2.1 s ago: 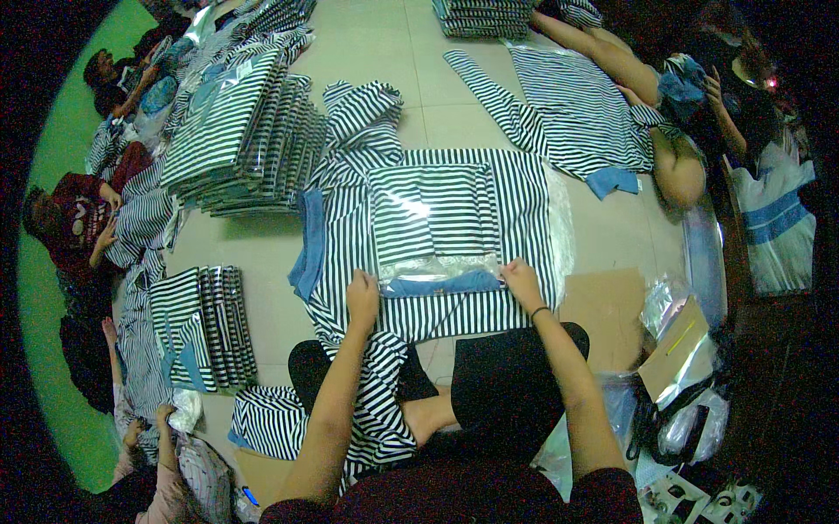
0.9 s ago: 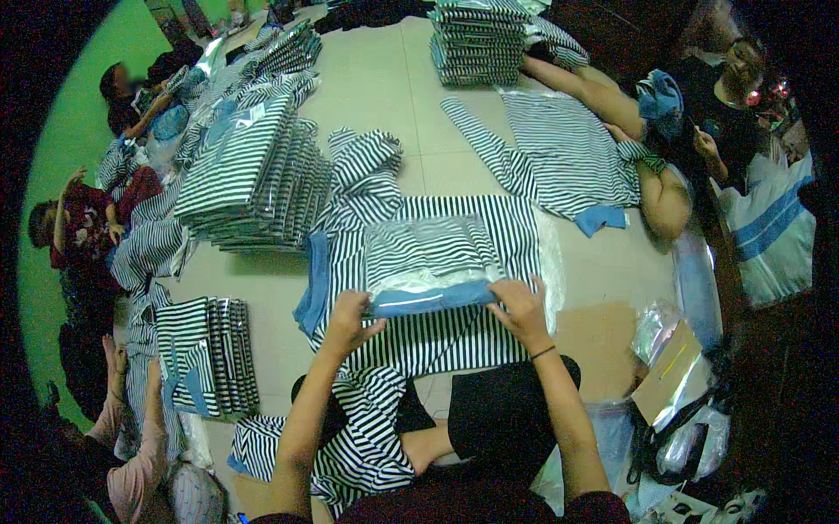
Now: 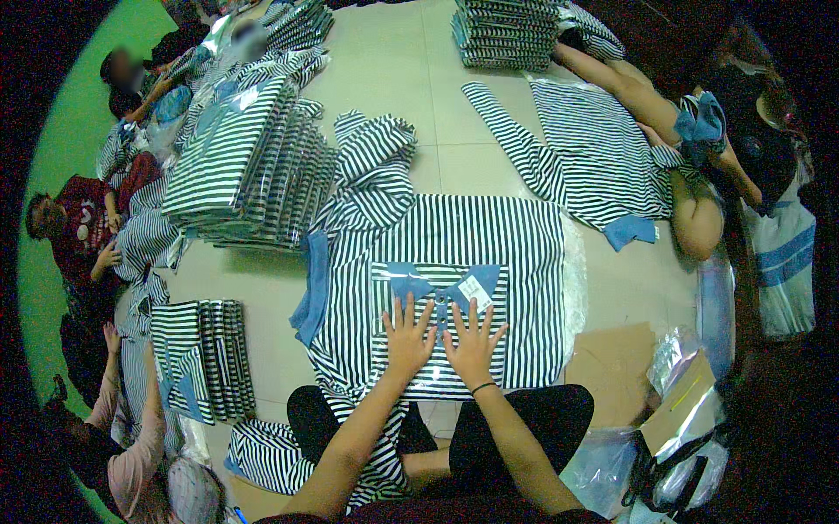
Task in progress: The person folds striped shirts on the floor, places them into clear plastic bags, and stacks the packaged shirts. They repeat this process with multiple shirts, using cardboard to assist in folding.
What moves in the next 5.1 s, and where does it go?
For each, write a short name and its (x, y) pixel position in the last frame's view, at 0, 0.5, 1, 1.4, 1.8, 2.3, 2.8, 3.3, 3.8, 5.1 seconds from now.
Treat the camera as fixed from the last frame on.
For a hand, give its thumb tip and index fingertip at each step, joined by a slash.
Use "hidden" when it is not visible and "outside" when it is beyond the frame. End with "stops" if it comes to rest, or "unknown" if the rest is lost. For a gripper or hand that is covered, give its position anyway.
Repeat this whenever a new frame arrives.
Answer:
bagged folded striped shirt: (435, 325) (442, 321) (436, 330) (465, 406) (147, 19) (217, 150) (222, 145) (224, 138) stops
brown cardboard folding sheet: (611, 371) (611, 371) (611, 371) (611, 371) (611, 371) (611, 371) (611, 371) (611, 371) (618, 373) (627, 378)
left hand: (434, 328)/(431, 301) (437, 322)/(434, 295) (412, 323)/(391, 304) (444, 517)/(455, 491) unknown
right hand: (447, 333)/(456, 305) (447, 328)/(457, 300) (455, 336)/(466, 315) (503, 345)/(512, 330) (201, 71)/(185, 18) (270, 147)/(237, 145) (283, 147)/(239, 141) (463, 391)/(468, 351) (577, 342)/(584, 332) (677, 363)/(676, 355)

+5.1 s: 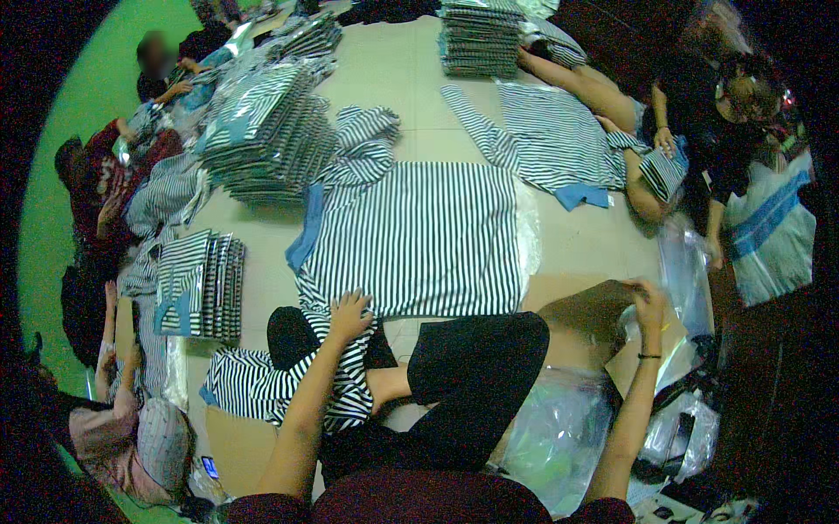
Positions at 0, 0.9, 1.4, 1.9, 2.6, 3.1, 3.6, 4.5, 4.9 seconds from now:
brown cardboard folding sheet: (583, 312) (442, 264) (398, 271) (390, 263) (393, 267) (393, 267) (393, 267) (398, 259) (377, 228)
left hand: (370, 316)/(368, 297) (381, 280)/(382, 275) (348, 282)/(344, 286) (341, 245)/(333, 237) (348, 169)/(340, 164) (350, 158)/(353, 143) (360, 190)/(353, 163) (347, 266)/(337, 252) (329, 229)/(320, 216)
right hand: (631, 292)/(629, 285) (460, 232)/(462, 210) (387, 195)/(388, 186) (455, 274)/(455, 278) (501, 183)/(505, 179) (493, 175)/(492, 169) (439, 181)/(443, 180) (577, 364)/(583, 356) (519, 442)/(521, 440)

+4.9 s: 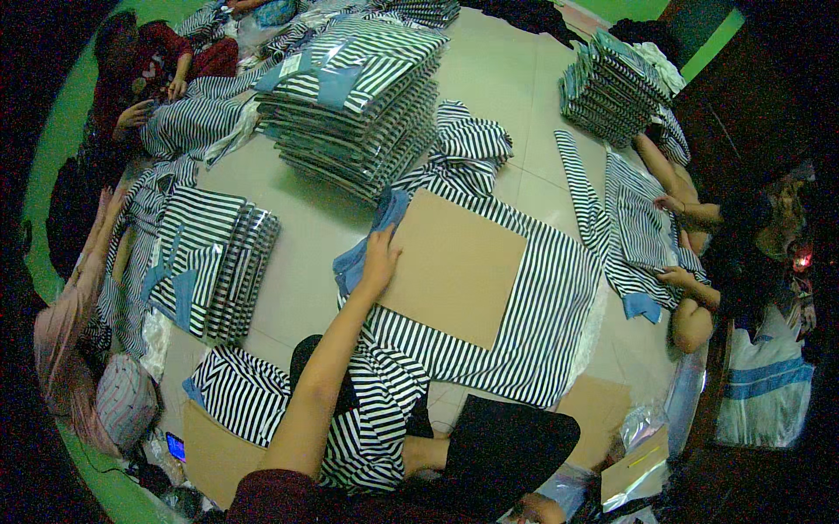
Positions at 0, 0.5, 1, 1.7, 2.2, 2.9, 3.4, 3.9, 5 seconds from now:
striped long-sleeve shirt with blue collar: (509, 321) (509, 321) (509, 321) (509, 321) (514, 300) (530, 304) (533, 310) (531, 308) (517, 310)
left hand: (394, 247)/(388, 227) (361, 304)/(356, 303) (354, 293)/(348, 293) (356, 283)/(347, 292) (364, 298)/(360, 297) (400, 223)/(404, 209) (422, 203)/(419, 194) (431, 200)/(428, 195) (370, 327)/(356, 331)
right hand: (509, 513)/(508, 509) outside (579, 505)/(562, 500) (534, 441)/(564, 432) (519, 372)/(526, 364) (447, 318)/(456, 295) (408, 324)/(414, 291) (405, 326)/(412, 291) (413, 336)/(405, 289)

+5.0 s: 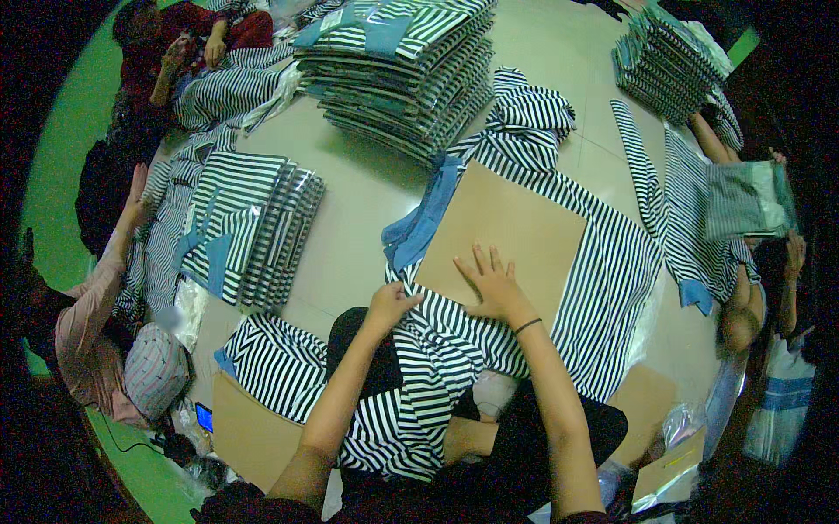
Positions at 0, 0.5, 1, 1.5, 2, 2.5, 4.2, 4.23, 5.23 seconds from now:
striped long-sleeve shirt with blue collar: (577, 288) (577, 294) (579, 294) (578, 297) (576, 292) (576, 292) (579, 305) (580, 306) (576, 292)
left hand: (420, 298)/(404, 303) (443, 314)/(425, 314) (417, 318)/(406, 316) (398, 314)/(393, 304) (459, 215)/(452, 179) (438, 280)/(472, 230) (439, 269)/(475, 224) stops
right hand: (465, 310)/(459, 259) (467, 304)/(452, 268) (462, 296)/(452, 267) (450, 296)/(458, 255) unknown

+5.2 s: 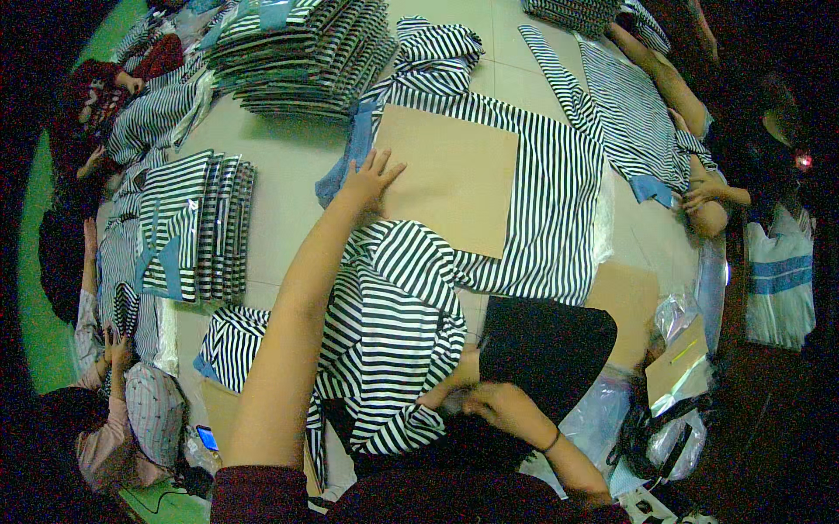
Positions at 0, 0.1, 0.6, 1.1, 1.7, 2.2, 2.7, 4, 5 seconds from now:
striped long-sleeve shirt with blue collar: (522, 203) (523, 204) (521, 201) (472, 225) (505, 202) (495, 203) (501, 201) (487, 194) (481, 200)
left hand: (379, 213)/(405, 163) (380, 215)/(404, 163) (380, 218)/(406, 162) (382, 197)/(405, 165) (372, 207)/(387, 185) (369, 193)/(373, 180) (367, 185)/(367, 168) (367, 188)/(366, 184) (375, 192)/(380, 184)
right hand: (470, 409)/(470, 408) (495, 434)/(502, 430) (458, 392)/(450, 386) (482, 68)/(485, 61) (591, 268)/(597, 258) (595, 258)/(597, 251) (599, 255)/(603, 239) (624, 150)/(614, 139) (584, 210)/(586, 213)

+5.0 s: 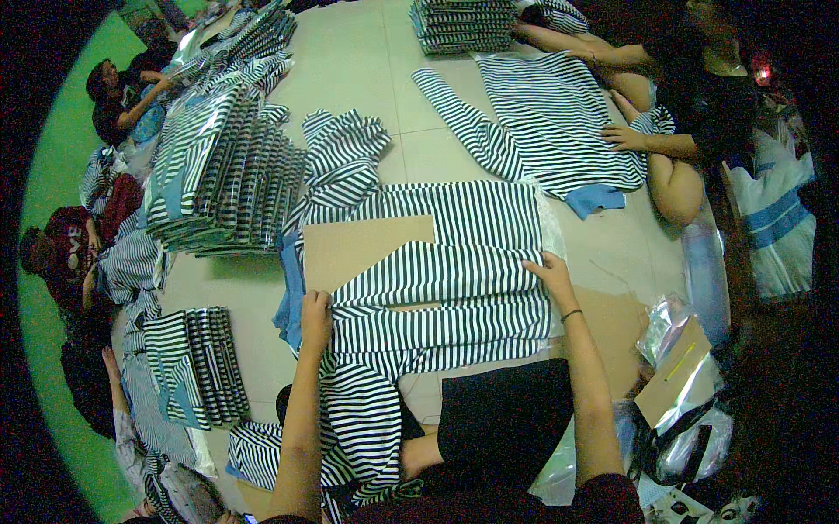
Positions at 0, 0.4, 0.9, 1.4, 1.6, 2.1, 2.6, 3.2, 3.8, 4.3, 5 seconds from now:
striped long-sleeve shirt with blue collar: (433, 275) (433, 277) (428, 281) (426, 283) (424, 279) (424, 282) (410, 277) (408, 263) (423, 273) (426, 275) (421, 281)
left hand: (325, 308)/(327, 300) (326, 309)/(328, 301) (336, 349)/(330, 336) (322, 342)/(327, 333) (325, 344)/(329, 339) (385, 275)/(374, 247) (382, 277)/(371, 252) (361, 266)/(351, 249) (318, 289)/(335, 278) (332, 251)/(336, 235) (311, 251)/(315, 233)
right hand: (529, 261)/(534, 261) (527, 263)/(534, 265) (525, 334)/(527, 314) (555, 322)/(542, 305) (555, 303)/(551, 292) (359, 182)/(379, 180) (381, 343)/(385, 328) (359, 291)/(367, 284) (530, 207)/(526, 204) (527, 226)/(530, 218) (526, 210)/(537, 217)

